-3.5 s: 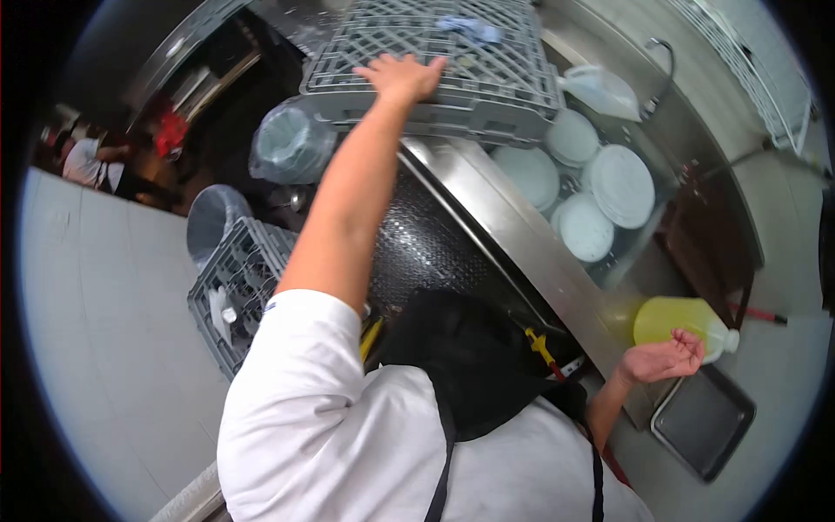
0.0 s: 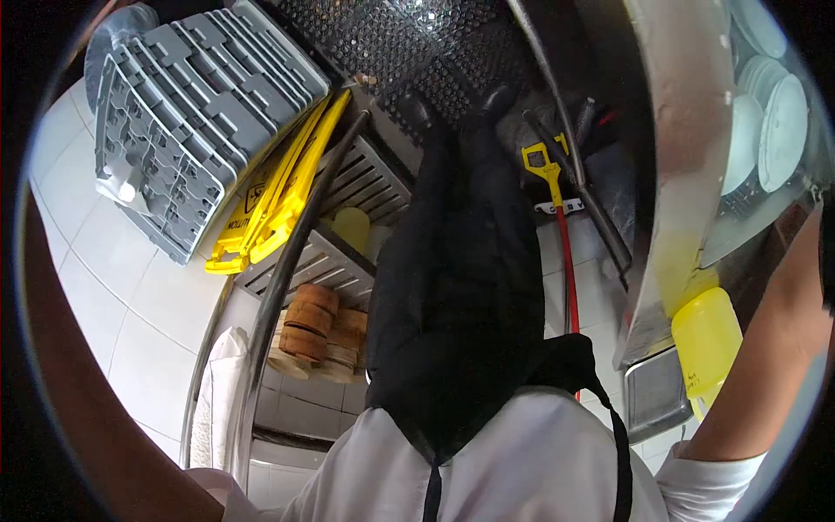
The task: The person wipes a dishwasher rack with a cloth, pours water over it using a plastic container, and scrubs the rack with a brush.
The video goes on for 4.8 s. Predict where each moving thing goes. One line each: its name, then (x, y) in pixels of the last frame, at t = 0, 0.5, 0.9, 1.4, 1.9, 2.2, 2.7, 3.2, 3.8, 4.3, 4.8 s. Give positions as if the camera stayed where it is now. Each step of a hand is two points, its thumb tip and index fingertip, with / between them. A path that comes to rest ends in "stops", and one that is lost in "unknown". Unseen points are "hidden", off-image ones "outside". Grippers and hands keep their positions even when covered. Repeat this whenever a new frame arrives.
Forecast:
jug of yellow detergent: (708, 345) (708, 345) (708, 345) (708, 345) (708, 345) (708, 345) (708, 345) (708, 345) (733, 369) (680, 451) (498, 323)

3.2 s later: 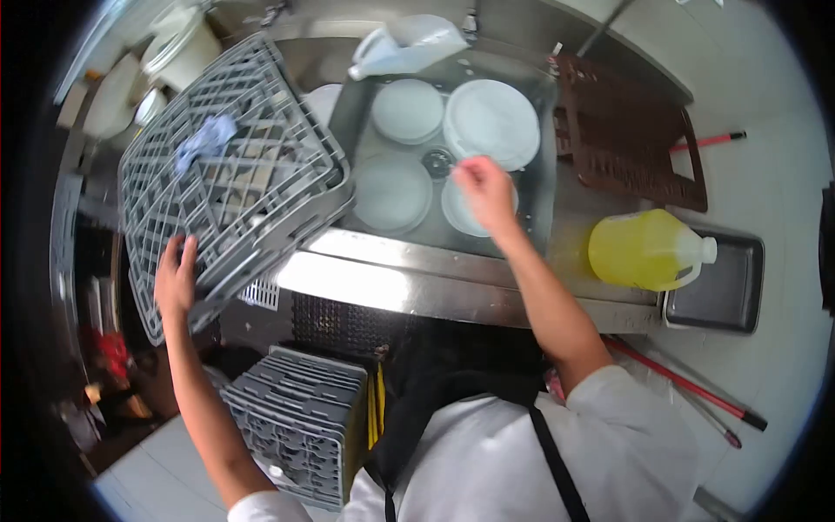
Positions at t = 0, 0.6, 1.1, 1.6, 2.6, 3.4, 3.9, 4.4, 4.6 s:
gray dishwasher rack: (232, 183) (232, 181) (229, 199) (218, 185) (197, 186) (156, 185) (161, 178) (177, 186) (174, 179)
light blue cloth: (205, 141) (205, 141) (205, 141) (205, 141) (205, 141) (173, 144) (194, 170) (622, 198) (627, 238)
jug of yellow detergent: (647, 251) (649, 244) (616, 368) (524, 412) (477, 431) hidden hidden hidden hidden
left hand: (190, 240)/(181, 236) (185, 245)/(177, 236) (198, 252)/(183, 226) (181, 231)/(179, 205) (165, 240)/(153, 220) (166, 248)/(145, 232) (167, 248)/(145, 231) (158, 262)/(139, 239) (159, 263)/(139, 242)
right hand: (461, 170)/(465, 169) (692, 242)/(712, 267) (705, 359)/(689, 362) (538, 413)/(530, 416) (555, 405)/(552, 395) (174, 145)/(165, 126) (174, 166)/(161, 160) (587, 198)/(596, 198) (536, 163)/(558, 154)

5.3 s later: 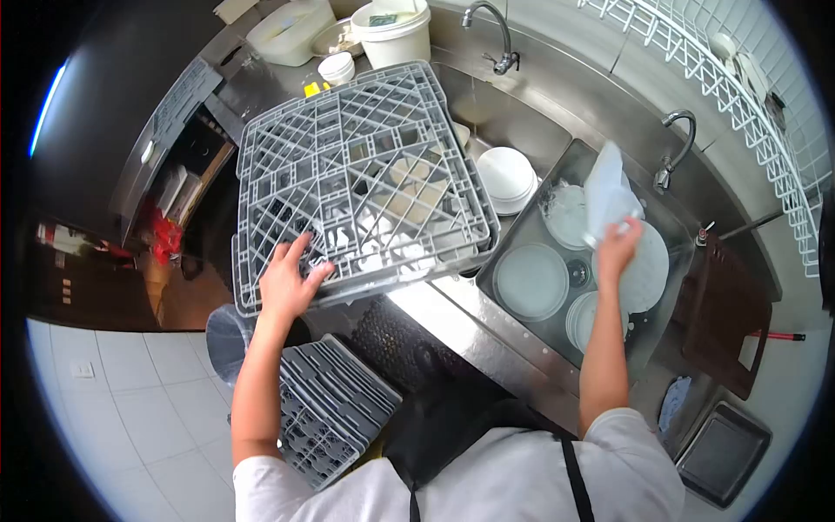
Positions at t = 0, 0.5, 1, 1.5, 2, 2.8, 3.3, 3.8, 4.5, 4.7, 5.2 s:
gray dishwasher rack: (363, 185) (355, 192) (342, 201) (325, 205) (322, 203) (327, 203) (345, 188) (342, 181) (353, 174) (349, 184) (354, 191)
translucent plastic scoop container: (609, 196) (605, 220) (571, 230) (465, 208) (302, 229) (601, 251) (559, 267) (516, 190) (470, 104) (452, 100) (362, 102)
left hand: (331, 267)/(305, 235) (328, 251)/(302, 226) (418, 214)/(391, 173) (408, 209)/(401, 172) (292, 214)/(271, 193) (315, 228)/(286, 203) (305, 223)/(271, 207) (441, 145)/(426, 115) (414, 88)/(393, 65) (411, 106)/(392, 81) (351, 103)/(345, 85)
right hand: (614, 216)/(613, 220) (566, 260)/(583, 258) (602, 251)/(593, 275) (471, 214)/(512, 234) (282, 254)/(341, 242) (551, 278)/(556, 280) (577, 277)/(572, 286) (547, 196)/(561, 230) (459, 85)/(486, 124) (428, 78)/(464, 107) (335, 93)/(373, 107)

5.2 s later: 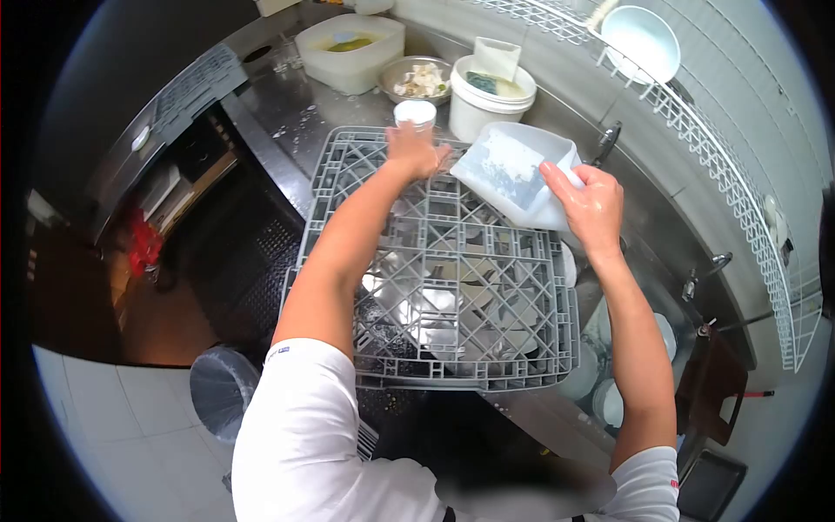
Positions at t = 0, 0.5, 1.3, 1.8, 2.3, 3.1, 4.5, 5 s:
gray dishwasher rack: (437, 258) (429, 272) (439, 261) (464, 276) (478, 287) (468, 286) (549, 376) (523, 408)
translucent plastic scoop container: (517, 174) (412, 135) (644, 346) (599, 343) (607, 364) (617, 270) (648, 359) (634, 361)
left hand: (456, 158)/(445, 133) (375, 154)/(357, 130) (407, 245)/(383, 202) (460, 319)/(418, 266) (467, 398)/(469, 363) (453, 394)/(462, 363) (510, 452)/(517, 410) (498, 478)/(515, 438)
right hand: (543, 168)/(566, 195) (386, 173)/(429, 166) (632, 351)/(636, 361) (604, 361)/(600, 370) (622, 371)/(617, 387) (656, 288)/(646, 308) (657, 379)/(645, 395) (640, 389)/(632, 405)

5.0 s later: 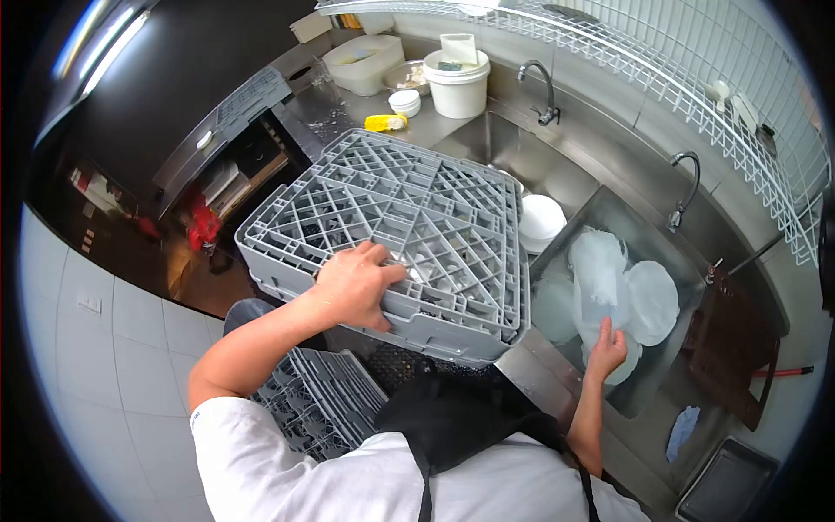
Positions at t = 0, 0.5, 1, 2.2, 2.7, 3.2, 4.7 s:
gray dishwasher rack: (398, 241) (335, 259) (361, 136) (271, 189) (302, 202) (309, 188) (291, 181)
translucent plastic scoop container: (600, 284) (613, 222) stops
left hand: (382, 322)/(396, 277) (364, 281)/(373, 221) (268, 152)/(305, 105) (253, 225)/(266, 231) (280, 243)/(307, 243) (278, 239)/(305, 234) (274, 243)/(279, 241)
right hand: (609, 317)/(605, 340) (531, 305)/(555, 293) (385, 199)/(422, 180) (354, 188)/(359, 189) (378, 195)/(383, 174) (361, 257)/(340, 262) (355, 258)/(306, 270)

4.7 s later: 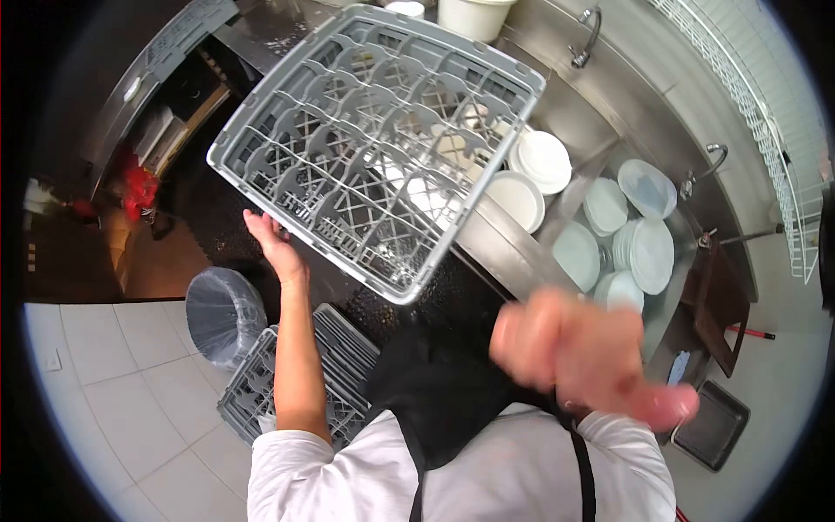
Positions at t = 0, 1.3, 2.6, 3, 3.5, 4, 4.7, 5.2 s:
gray dishwasher rack: (378, 150) (419, 85) (366, 142) (392, 174) (377, 187) (379, 184) (372, 166) (363, 164)
yellow scrub brush: (386, 44) (386, 44) (474, 88) (600, 200) (613, 267) (531, 89) (538, 62) (553, 73)
left hand: (250, 218)/(251, 208) (245, 200)/(228, 187) (235, 201)/(216, 174) (260, 159)/(249, 129) (258, 156)/(233, 129) (364, 139)/(360, 112) (358, 125)/(352, 94) (357, 126)/(354, 103)
right hand: (686, 376)/(535, 379) (500, 74)/(498, 71) (482, 100)/(479, 84) (585, 225)/(591, 190) (611, 293)/(612, 253) (504, 111)/(541, 93) (507, 65)/(536, 47) (527, 64)/(547, 50)

